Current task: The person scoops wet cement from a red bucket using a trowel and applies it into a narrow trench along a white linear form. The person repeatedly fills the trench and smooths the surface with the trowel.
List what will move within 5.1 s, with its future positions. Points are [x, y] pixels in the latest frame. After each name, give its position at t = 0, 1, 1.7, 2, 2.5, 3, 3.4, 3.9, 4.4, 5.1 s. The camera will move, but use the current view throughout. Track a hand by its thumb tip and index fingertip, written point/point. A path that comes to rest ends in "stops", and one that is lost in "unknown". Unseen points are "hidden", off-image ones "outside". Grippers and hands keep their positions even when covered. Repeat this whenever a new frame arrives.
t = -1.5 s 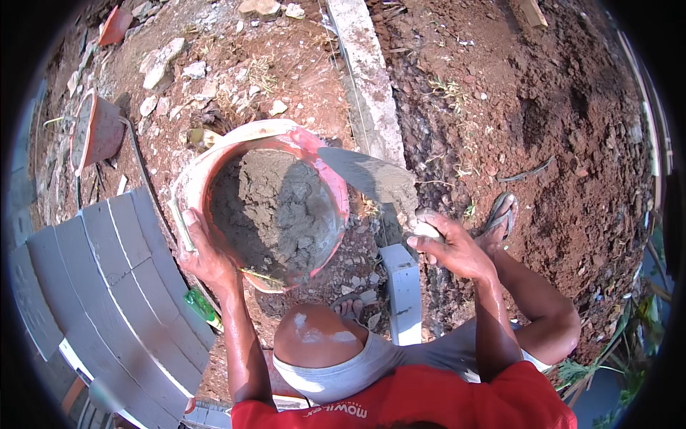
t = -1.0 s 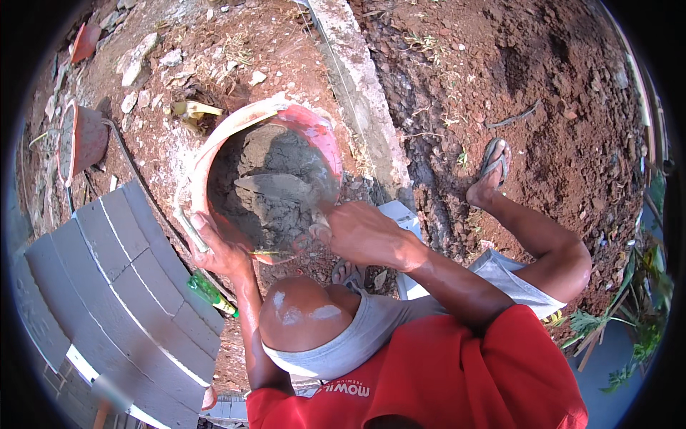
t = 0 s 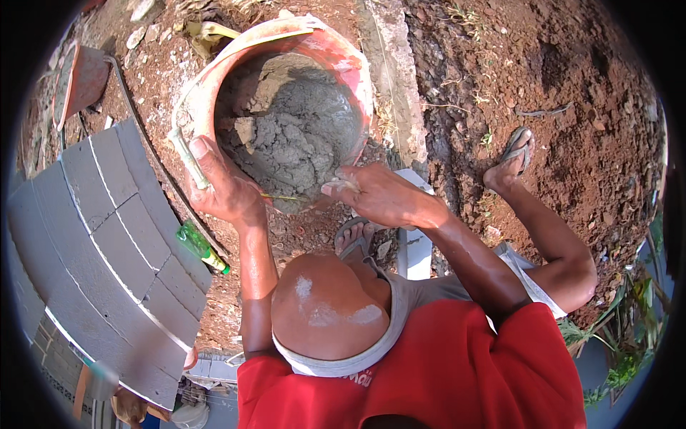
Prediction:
red plastic bucket: [281, 113] [227, 138] [219, 153] [226, 144] [299, 95] [289, 124] [277, 124] [276, 108] [226, 143] [207, 151]
steel trowel with wooden handle: [317, 172] [402, 64] [380, 74] [397, 123] [403, 75] [393, 85] [344, 165] [312, 170] [432, 66] [395, 110]
left hand: [197, 142]/[210, 130] [134, 161]/[130, 155] [128, 180]/[125, 174] [131, 173]/[129, 167] [219, 98]/[221, 94] [229, 148]/[241, 151] [203, 157]/[227, 164] [168, 163]/[191, 156] [140, 176]/[137, 170] [134, 177]/[126, 174]
right hand: [330, 189]/[343, 189] [395, 84]/[401, 89] [385, 88]/[392, 96] [400, 135]/[405, 137] [436, 125]/[440, 110] [418, 138]/[431, 132] [359, 183]/[376, 183] [335, 195]/[351, 209] [427, 96]/[430, 96] [404, 126]/[408, 138]

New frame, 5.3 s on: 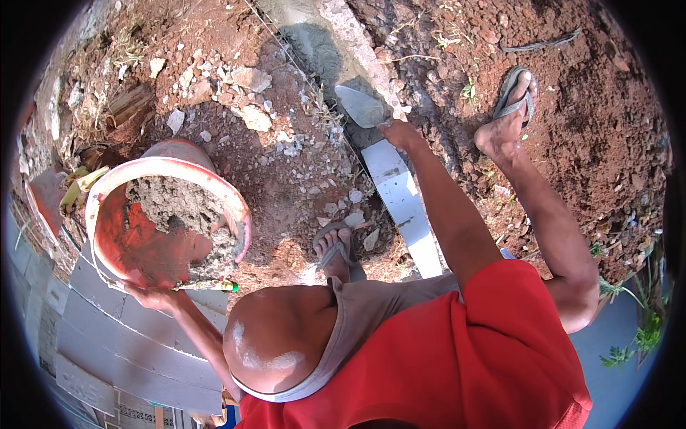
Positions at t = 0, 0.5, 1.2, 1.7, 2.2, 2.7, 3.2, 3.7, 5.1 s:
red plastic bucket: [168, 220] [164, 219] [159, 226] [162, 224] [166, 214] [189, 171] [173, 201] [188, 216] [185, 230]
steel trowel with wooden handle: [366, 110] [374, 125] [386, 104] [385, 98] [361, 66] [382, 0] [308, 65] [223, 201] [268, 203]
left hand: [123, 282]/[120, 273] [121, 281]/[117, 277] [121, 285]/[117, 279] [121, 286]/[120, 274] [124, 264]/[124, 255] [129, 212]/[132, 202] [122, 273]/[132, 255] [147, 268]/[158, 252] [172, 263]/[193, 260]
right hand: [379, 128]/[391, 131] [390, 136]/[398, 136] [410, 106]/[412, 98] [401, 103]/[408, 96] [374, 91]/[384, 85] [374, 54]/[402, 35] [364, 156]/[363, 136] [265, 243]/[278, 223] [274, 210]/[295, 196]

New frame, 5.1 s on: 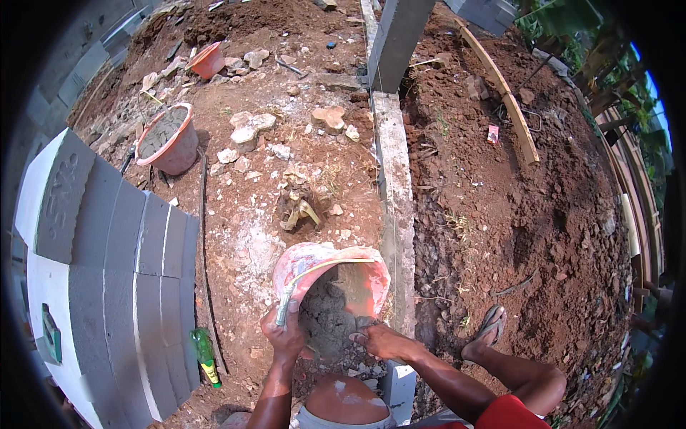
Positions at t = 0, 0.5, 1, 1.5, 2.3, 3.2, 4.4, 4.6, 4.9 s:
red plastic bucket: [330, 295] [337, 291] [312, 282] [295, 288] [340, 291] [351, 290] [311, 282] [330, 275] [328, 279]
steel trowel with wooden handle: [345, 332] [326, 315] [360, 314] [429, 198] [373, 272] [377, 284] [434, 197] [433, 198] [433, 254]
left hand: [294, 302]/[297, 317] [293, 296]/[298, 304] [238, 276]/[249, 291] [224, 274]/[233, 287] [284, 290]/[286, 299] [329, 291]/[325, 300] [241, 278]/[249, 282] [262, 268]/[272, 277] [263, 274]/[271, 276]
right hand: [353, 336]/[362, 339] [330, 324]/[332, 319] [378, 324]/[379, 334] [415, 225]/[424, 222] [381, 303]/[385, 292] [392, 305]/[400, 298] [417, 236]/[424, 229] [416, 223]/[430, 224] [427, 305]/[425, 290]

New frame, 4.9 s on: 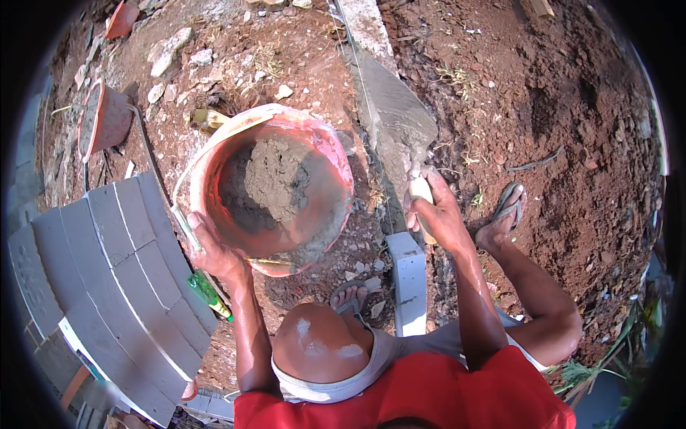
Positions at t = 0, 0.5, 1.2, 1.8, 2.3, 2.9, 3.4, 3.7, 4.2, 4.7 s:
red plastic bucket: [271, 190] [280, 195] [294, 203] [294, 206] [288, 197] [258, 198] [273, 186] [279, 190] [286, 195] [295, 191]
steel trowel with wooden handle: [407, 124] [303, 188] [324, 179] [354, 202] [306, 217] [348, 181] [408, 23] [382, 159] [313, 206] [353, 147]
left hand: [192, 220]/[207, 213] [214, 209]/[222, 204] [237, 224]/[242, 222] [246, 228]/[256, 232] [209, 233]/[228, 239] [192, 239]/[194, 229] [197, 229]/[215, 226] [212, 224]/[230, 221] [231, 215]/[248, 219] [262, 205]/[271, 213]
right hand: [408, 198]/[406, 175] [332, 228]/[339, 211] [342, 225]/[352, 211] [383, 227]/[397, 217] [323, 246]/[335, 238] [388, 230]/[375, 223] [389, 61]/[403, 62] [417, 219]/[415, 193] [341, 243]/[346, 231] [381, 185]/[393, 172]

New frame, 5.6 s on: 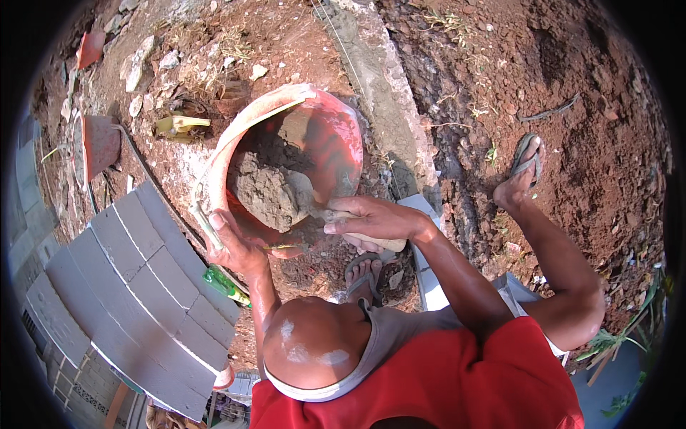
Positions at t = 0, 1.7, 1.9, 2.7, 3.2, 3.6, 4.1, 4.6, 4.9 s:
red plastic bucket: [285, 169] [280, 183] [287, 183] [280, 181] [281, 184] [285, 186] [288, 190] [257, 181] [237, 199]
steel trowel with wooden handle: [298, 199] [313, 183] [314, 146] [319, 141] [367, 192] [339, 149] [311, 193] [294, 200] [361, 5]
left hand: [212, 216]/[234, 217] [235, 219]/[247, 214] [240, 223]/[250, 214] [242, 219]/[256, 215] [241, 226]/[257, 213] [235, 223]/[249, 217] [233, 242]/[251, 248] [200, 255]/[195, 244] [186, 267]/[188, 258]
right hand: [331, 229]/[333, 227] [355, 214]/[351, 188] [351, 205]/[349, 178] [342, 201]/[358, 180] [395, 222]/[415, 222] [359, 193]/[372, 178] [332, 201]/[350, 190] [334, 239]/[328, 239] [351, 79]/[341, 68]

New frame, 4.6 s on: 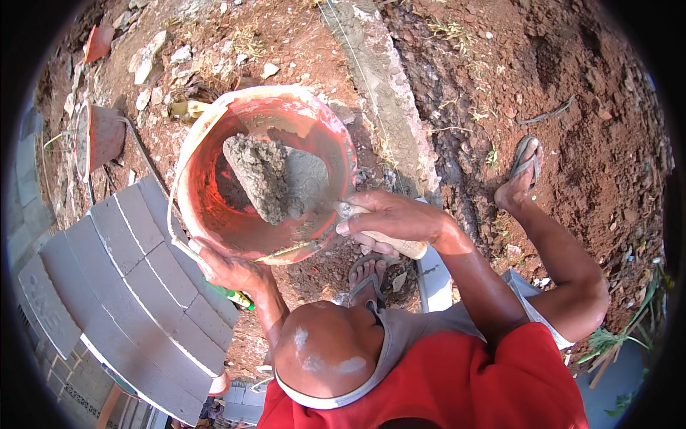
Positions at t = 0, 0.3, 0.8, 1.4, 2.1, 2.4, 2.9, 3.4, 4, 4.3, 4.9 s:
red plastic bucket: [266, 174] [245, 191] [244, 191] [245, 205] [235, 207] [240, 222] [254, 197] [202, 229] [207, 236] [214, 253] [122, 201]
steel trowel with wooden handle: [307, 189] [381, 4] [392, 57] [273, 211] [305, 163] [297, 170] [278, 185] [412, 19] [574, 68] [429, 93] [458, 79]
left hand: [204, 245]/[199, 235] [188, 258]/[190, 250] [190, 251]/[197, 239] [190, 247]/[206, 242] [231, 215]/[240, 205] [270, 231]/[269, 220] [203, 267]/[209, 251] [173, 302]/[175, 287] [179, 301]/[181, 283] [179, 297]/[185, 283] [108, 283]/[107, 259]
right hand: [347, 227]/[339, 230] [371, 70]/[358, 62] [407, 140]/[404, 123] [316, 225]/[312, 203] [345, 190]/[339, 159] [340, 215]/[349, 195] [349, 224]/[321, 237] [404, 77]/[424, 64] [485, 81]/[492, 80] [428, 144]/[428, 146] [462, 151]/[461, 148]

